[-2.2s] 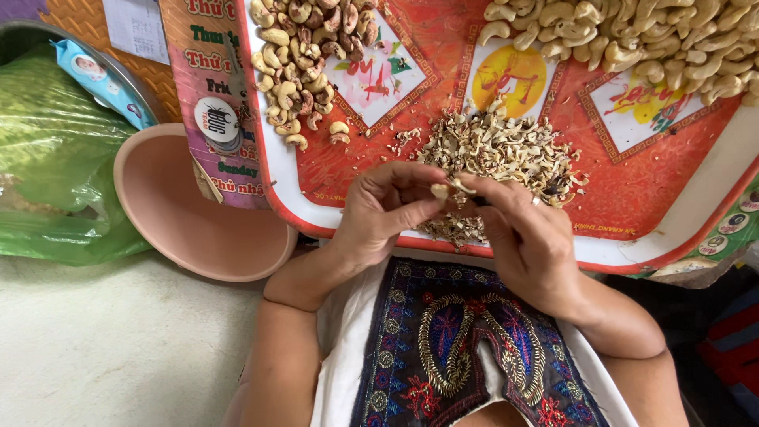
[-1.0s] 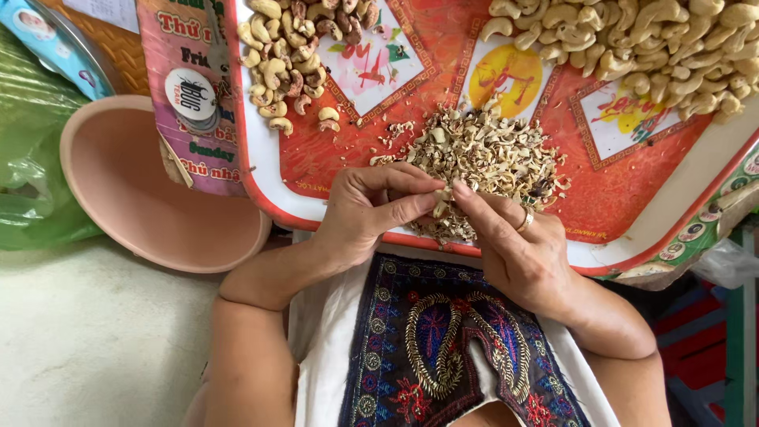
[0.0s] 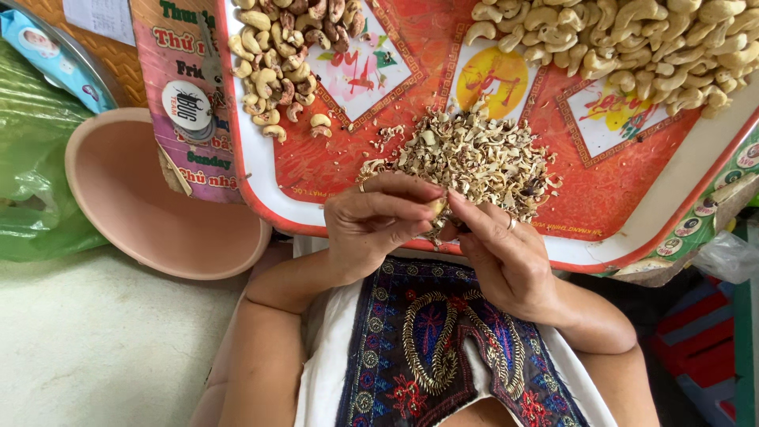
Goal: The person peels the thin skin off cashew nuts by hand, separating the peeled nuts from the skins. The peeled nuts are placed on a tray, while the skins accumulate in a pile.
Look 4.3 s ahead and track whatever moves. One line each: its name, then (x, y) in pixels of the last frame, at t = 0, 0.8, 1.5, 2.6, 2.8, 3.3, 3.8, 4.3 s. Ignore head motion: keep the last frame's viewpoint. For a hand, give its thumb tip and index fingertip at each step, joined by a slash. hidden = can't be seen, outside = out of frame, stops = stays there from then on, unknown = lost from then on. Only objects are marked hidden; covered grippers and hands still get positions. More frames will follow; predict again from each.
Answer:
cashew nut: (435, 208) (431, 215) (430, 225) (430, 207) (433, 201) (429, 209) (424, 208) (426, 220)
left hand: (432, 226)/(428, 211) (424, 231)/(413, 217) (423, 234)/(416, 220) (419, 221)/(414, 206) (423, 222)/(426, 218) (420, 224)/(422, 207) (422, 215)/(425, 193) (424, 232)/(419, 214)
right hand: (464, 232)/(451, 194) (471, 233)/(445, 209) (471, 241)/(444, 215) (464, 226)/(442, 199) (471, 224)/(439, 199) (466, 235)/(438, 201) (460, 230)/(445, 196) (453, 232)/(432, 205)

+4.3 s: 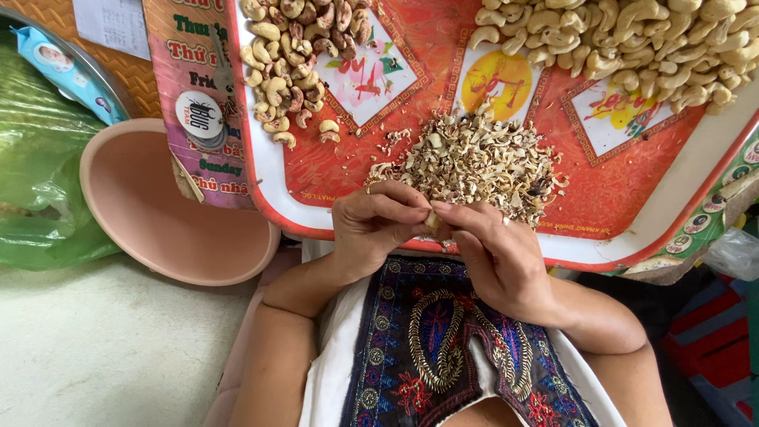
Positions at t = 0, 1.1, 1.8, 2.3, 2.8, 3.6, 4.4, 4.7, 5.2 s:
cashew nut: (432, 219) (434, 213) (437, 219) outside hidden hidden hidden hidden hidden
cashew nut: hidden hidden hidden hidden hidden hidden (448, 226) (446, 229) (443, 248)
small peeling knife: hidden (455, 224) (458, 224) (499, 196) (507, 203) (486, 206) hidden hidden hidden
left hand: (431, 232)/(425, 214) (417, 229)/(426, 230) (432, 246)/(445, 247) outside outside (293, 54)/(285, 53) (442, 245)/(452, 199) (443, 251)/(450, 206) (444, 275)/(452, 229)
right hand: (459, 230)/(438, 204) (466, 229)/(443, 198) (470, 224)/(443, 195) (498, 204)/(493, 182) (498, 216)/(499, 195) (481, 225)/(467, 195) (500, 254)/(471, 233) (494, 256)/(465, 236) (490, 268)/(452, 254)

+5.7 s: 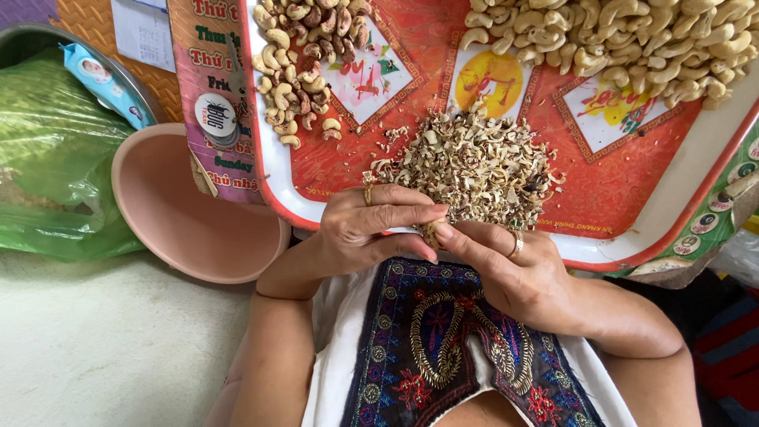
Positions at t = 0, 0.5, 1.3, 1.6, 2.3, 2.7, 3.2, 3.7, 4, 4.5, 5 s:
cashew nut: (432, 234) (434, 223) (437, 208) (442, 212) (440, 210) (441, 215) (438, 211) (435, 201) (435, 208) (432, 224) (433, 221)
left hand: (434, 252)/(442, 210) (439, 244)/(447, 200) (437, 228)/(435, 190) (443, 233)/(442, 198) (439, 230)/(439, 192) (437, 228)/(437, 192) (436, 225)/(435, 189) (437, 223)/(437, 175) (434, 228)/(435, 182) (433, 238)/(438, 198) (437, 238)/(438, 198)
right hand: (480, 244)/(440, 226) (471, 238)/(445, 213) (486, 229)/(470, 195) (485, 233)/(453, 209) (474, 230)/(451, 203) (490, 224)/(449, 202) (476, 221)/(441, 203) (483, 225)/(454, 201) (471, 231)/(442, 211) (470, 245)/(446, 215) (468, 227)/(436, 214)

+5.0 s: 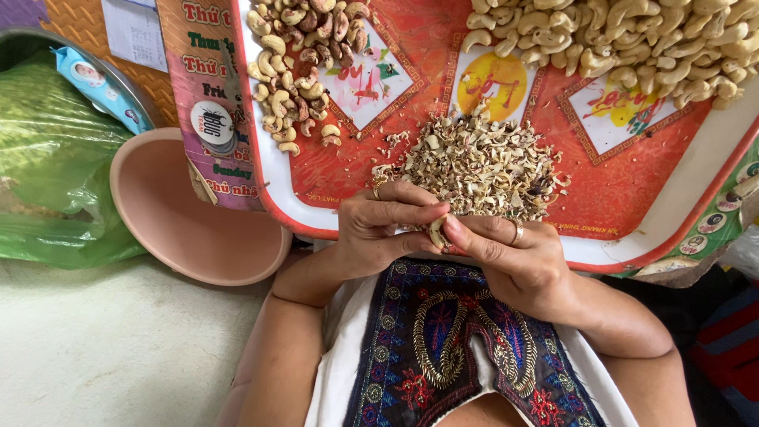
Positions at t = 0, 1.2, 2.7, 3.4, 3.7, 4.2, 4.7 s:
cashew nut: (435, 231) (430, 221) (425, 219) (424, 220) (423, 219) (424, 212) (432, 218)
left hand: (440, 247)/(440, 208) (431, 240)/(431, 200) (429, 237)/(430, 195) (429, 246)/(424, 205) (430, 237)/(426, 199) (428, 232)/(427, 193) (438, 237)/(435, 198)
right hand: (471, 235)/(438, 225) (471, 232)/(437, 215) (481, 237)/(449, 212) (474, 234)/(441, 209) (480, 229)/(434, 206) (484, 217)/(458, 184) (491, 225)/(443, 204)

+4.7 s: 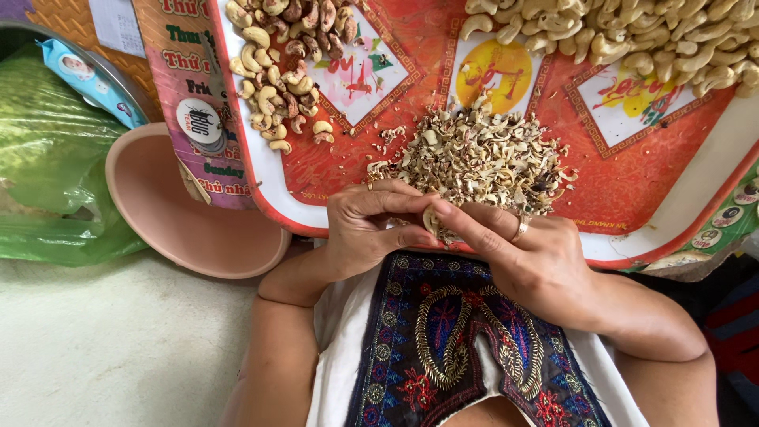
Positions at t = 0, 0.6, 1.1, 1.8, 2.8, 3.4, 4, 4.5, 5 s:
cashew nut: (429, 219) (430, 215) (434, 219) (432, 202) (434, 200) (439, 204) (442, 205) stops
small peeling knife: (458, 211) (456, 218) (471, 207) (491, 191) hidden hidden hidden (487, 205) hidden
left hand: (436, 239)/(432, 198) (435, 234)/(433, 190) (436, 241)/(435, 202) (431, 224)/(435, 186) (434, 209)/(430, 187) (444, 209)/(444, 185) (440, 208)/(444, 188) (441, 206)/(451, 185) (444, 216)/(449, 192)
right hand: (492, 228)/(440, 208) (479, 225)/(448, 198) (503, 230)/(451, 207) (506, 206)/(488, 164) (478, 219)/(445, 196) (490, 220)/(453, 195) (479, 217)/(446, 194) (497, 208)/(476, 175) (487, 224)/(456, 198)

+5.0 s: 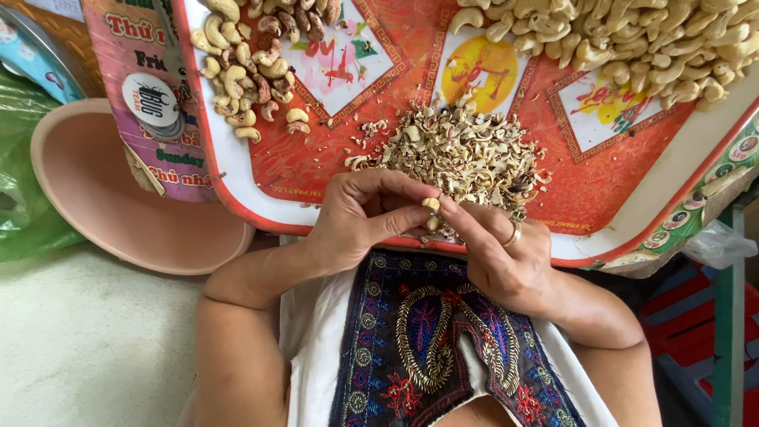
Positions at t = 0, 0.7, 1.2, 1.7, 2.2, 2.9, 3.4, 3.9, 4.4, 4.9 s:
left hand: (432, 218)/(435, 193) (428, 227)/(433, 184) (431, 224)/(435, 185) (425, 218)/(429, 181) (424, 224)/(430, 188) (430, 227)/(434, 193) (430, 229)/(432, 207) (429, 227)/(433, 210) (429, 225)/(436, 211) (422, 214)/(425, 203)
right hand: (473, 226)/(446, 201) (468, 226)/(436, 204) (469, 224)/(438, 200) (467, 212)/(436, 192) (464, 221)/(435, 199) (463, 220)/(439, 199) (459, 231)/(440, 206) (468, 240)/(451, 212) (464, 233)/(445, 211) (458, 239)/(438, 210)

